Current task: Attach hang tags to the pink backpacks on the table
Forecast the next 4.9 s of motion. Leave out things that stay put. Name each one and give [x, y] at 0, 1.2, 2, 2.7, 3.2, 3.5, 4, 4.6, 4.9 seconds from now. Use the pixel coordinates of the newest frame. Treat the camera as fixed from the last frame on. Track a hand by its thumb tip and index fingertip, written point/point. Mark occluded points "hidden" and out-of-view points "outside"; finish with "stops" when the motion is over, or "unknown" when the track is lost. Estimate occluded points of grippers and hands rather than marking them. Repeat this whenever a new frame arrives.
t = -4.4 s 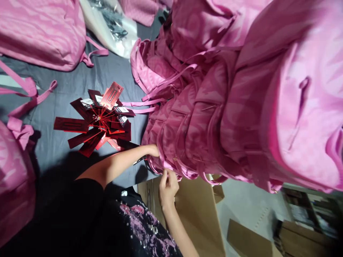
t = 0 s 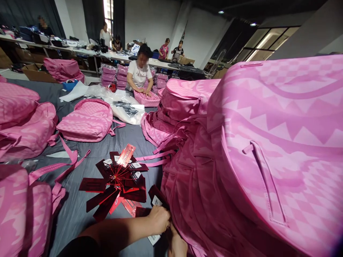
red and black hang tag: [155, 201] [157, 194] [158, 195] [158, 195] [155, 197] [157, 195] [160, 197] stops
left hand: [167, 222]/[166, 220] [170, 229]/[176, 232] [166, 221]/[168, 222] [167, 227]/[169, 225] [167, 228]/[168, 227] [167, 231]/[168, 227] [169, 230]/[170, 227] [171, 229]/[170, 228] [169, 232]/[169, 229]

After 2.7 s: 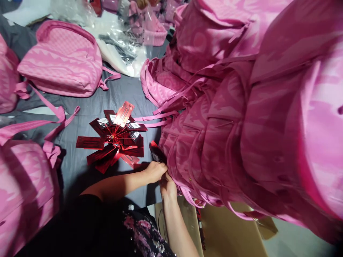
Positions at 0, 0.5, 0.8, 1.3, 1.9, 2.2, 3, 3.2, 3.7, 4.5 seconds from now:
left hand: [161, 173]/[163, 172] [161, 174]/[162, 173] [161, 175]/[163, 173] [163, 175]/[164, 173] [165, 174]/[164, 174] [163, 176]/[163, 174] [165, 174]/[164, 173] [165, 172]/[165, 170] [115, 140]/[108, 135] [126, 142]/[115, 134]
right hand: [164, 171]/[165, 172] [165, 172]/[165, 172] [165, 171]/[165, 172] [165, 172]/[165, 172] [165, 172]/[166, 171] [164, 172]/[165, 170] [165, 171]/[166, 171] [165, 172]/[164, 172] [122, 143]/[119, 139] [142, 168]/[140, 172]

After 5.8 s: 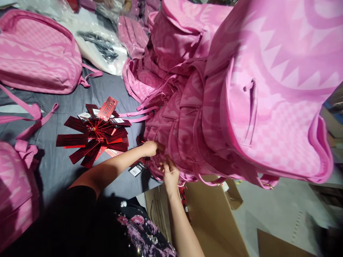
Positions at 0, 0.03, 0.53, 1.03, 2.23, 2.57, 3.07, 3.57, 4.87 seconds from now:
red and black hang tag: [136, 168] [136, 168] [135, 169] [143, 169] hidden hidden [144, 176] [141, 178] [141, 176]
left hand: [157, 151]/[163, 153] [158, 152]/[164, 154] [160, 153]/[160, 155] [151, 159]/[155, 154] [158, 160]/[153, 161] [154, 157]/[153, 157] [155, 161]/[156, 164] [155, 162]/[157, 161] [159, 163]/[160, 165]
right hand: [165, 162]/[166, 156] [165, 162]/[167, 156] [165, 165]/[164, 167] [165, 166]/[165, 165] [163, 159]/[161, 159] [162, 159]/[161, 160] [162, 159]/[159, 159] [162, 160]/[160, 158] [164, 162]/[162, 159]

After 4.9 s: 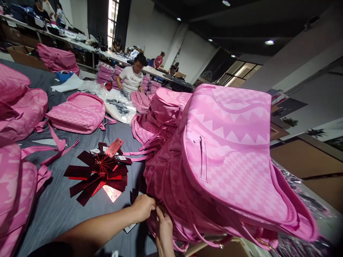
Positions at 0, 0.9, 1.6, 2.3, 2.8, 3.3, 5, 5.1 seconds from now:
red and black hang tag: [132, 221] [132, 220] [141, 196] [136, 209] [124, 218] [124, 218] hidden hidden
red and black hang tag: hidden hidden hidden hidden hidden [120, 166] [129, 221] [129, 222]
left hand: [153, 208]/[154, 211] [153, 208]/[154, 207] [154, 208]/[154, 207] [153, 204]/[154, 197] [104, 164]/[102, 162] [107, 165]/[107, 165] [166, 195]/[174, 196] unknown
right hand: [158, 207]/[158, 204] [157, 205]/[157, 204] [156, 206]/[158, 204] [159, 210]/[159, 210] [115, 169]/[110, 166] [116, 168]/[115, 168] [182, 217]/[184, 213] [182, 217]/[184, 209]

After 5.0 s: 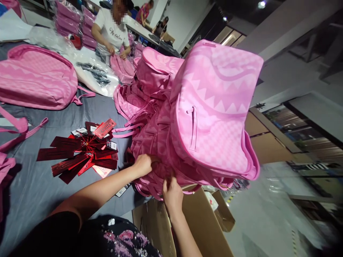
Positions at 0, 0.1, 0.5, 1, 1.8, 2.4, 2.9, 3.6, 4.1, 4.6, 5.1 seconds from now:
red and black hang tag: [121, 190] [122, 190] [123, 190] [124, 190] [130, 177] [129, 174] [130, 173] stops
right hand: [167, 178]/[168, 175] [167, 178]/[168, 172] [169, 178]/[167, 177] [173, 180]/[171, 176] [169, 180]/[166, 179] [167, 177]/[164, 178] [166, 179]/[162, 179] [166, 180]/[161, 181] [163, 178]/[159, 180] [163, 176]/[161, 176] [164, 177]/[162, 178]

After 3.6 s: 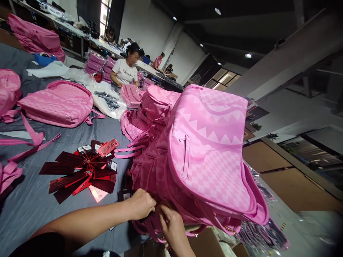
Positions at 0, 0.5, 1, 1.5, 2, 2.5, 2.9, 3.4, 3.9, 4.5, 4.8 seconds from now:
red and black hang tag: [125, 197] [126, 197] [126, 196] [125, 196] [126, 197] [126, 198] [126, 198] [125, 197] [126, 198] [126, 198] [120, 206]
left hand: [153, 207]/[151, 210] [153, 207]/[152, 207] [153, 206]/[154, 207] [155, 210]/[155, 212] [154, 210]/[157, 211] [155, 210]/[155, 212] [155, 207]/[156, 210] [155, 208]/[157, 209] [156, 210]/[156, 212] [156, 207]/[154, 200] [87, 165]/[82, 160]
right hand: [163, 212]/[157, 213] [159, 209]/[156, 211] [159, 206]/[157, 206] [160, 207]/[158, 208] [160, 207]/[159, 207] [159, 206]/[158, 207] [161, 205]/[159, 206] [161, 206]/[160, 207] [160, 206]/[159, 207] [161, 208]/[161, 204] [132, 199]/[128, 196]

